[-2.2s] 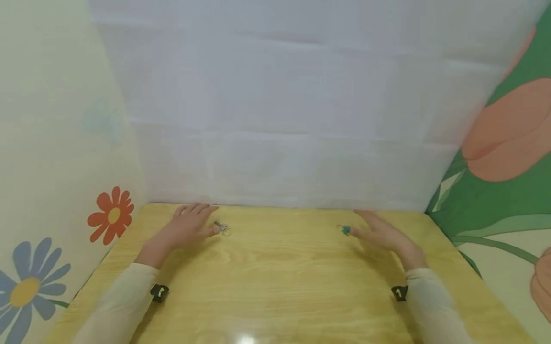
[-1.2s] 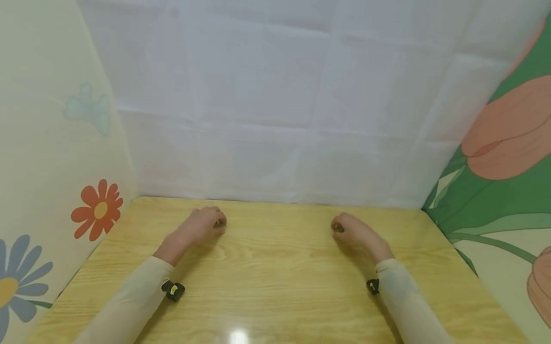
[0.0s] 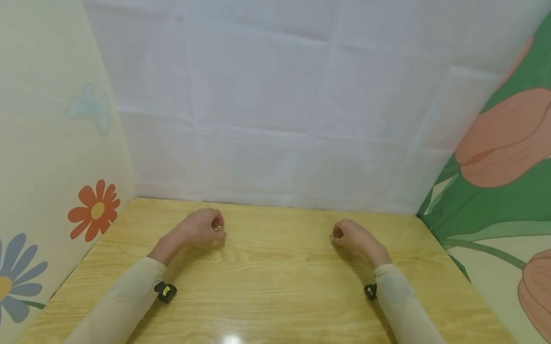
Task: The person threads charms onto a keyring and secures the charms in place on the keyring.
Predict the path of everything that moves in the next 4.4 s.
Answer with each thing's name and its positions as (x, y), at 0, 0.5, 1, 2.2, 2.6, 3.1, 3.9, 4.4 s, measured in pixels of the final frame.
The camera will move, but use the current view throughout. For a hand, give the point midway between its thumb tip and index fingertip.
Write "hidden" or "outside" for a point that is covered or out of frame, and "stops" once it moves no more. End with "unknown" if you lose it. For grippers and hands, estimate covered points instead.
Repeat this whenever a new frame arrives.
silver key on a keyring: (218, 228) (231, 215) (239, 208) (253, 207) (259, 215) (285, 209) (299, 192) (292, 184)
green elephant charm with ring: (336, 235) (336, 237) (336, 246) (319, 224) (318, 222) (313, 213) (320, 207) (316, 202)
left hand: (213, 229) (226, 215) (235, 210) (248, 209) (250, 210) (268, 202) (285, 181) (279, 178)
right hand: (323, 238) (323, 240) (321, 237) (312, 217) (311, 214) (302, 199) (309, 188) (303, 187)

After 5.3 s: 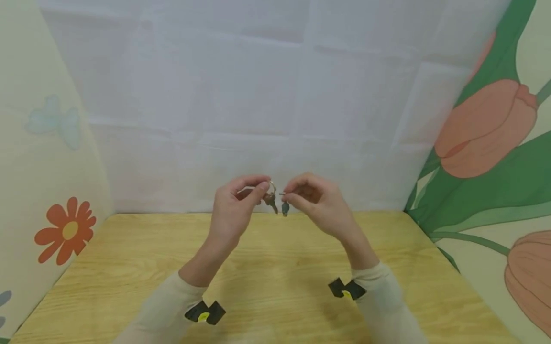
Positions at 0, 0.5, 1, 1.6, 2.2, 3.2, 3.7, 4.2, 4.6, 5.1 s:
silver key on a keyring: (270, 197) (272, 200) (272, 203) (274, 205) (276, 206) (278, 206) (279, 198) (277, 202) (280, 202) (283, 207)
green elephant charm with ring: (285, 205) (283, 209) (283, 211) (282, 215) (286, 217) (283, 214) (285, 211) (284, 212) (283, 215) (288, 219)
left hand: (260, 182) (262, 185) (264, 190) (264, 193) (266, 195) (267, 199) (265, 187) (273, 195) (272, 198) (274, 202)

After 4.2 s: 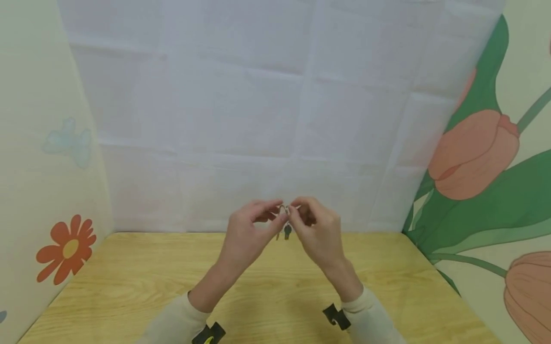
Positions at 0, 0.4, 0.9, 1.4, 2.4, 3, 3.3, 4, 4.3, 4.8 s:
silver key on a keyring: (281, 218) (283, 218) (286, 222) (287, 221) (280, 226) (277, 229) (277, 229) (283, 222) stops

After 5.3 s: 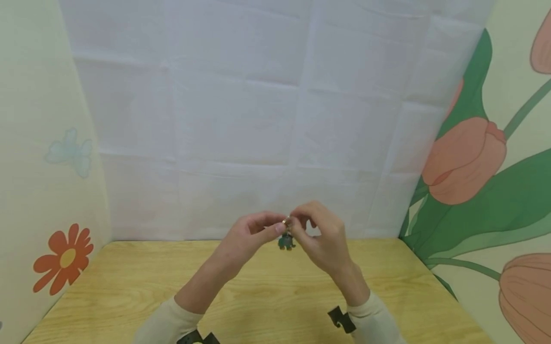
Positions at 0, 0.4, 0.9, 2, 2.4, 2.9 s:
silver key on a keyring: (284, 227) (285, 229) (281, 234) (284, 239) (276, 229) (273, 221)
green elephant charm with ring: (287, 241) (287, 241) (288, 235) (293, 236) (293, 238) (297, 232)
left hand: (278, 224) (279, 228) (277, 226) (278, 234) (273, 228) (267, 220)

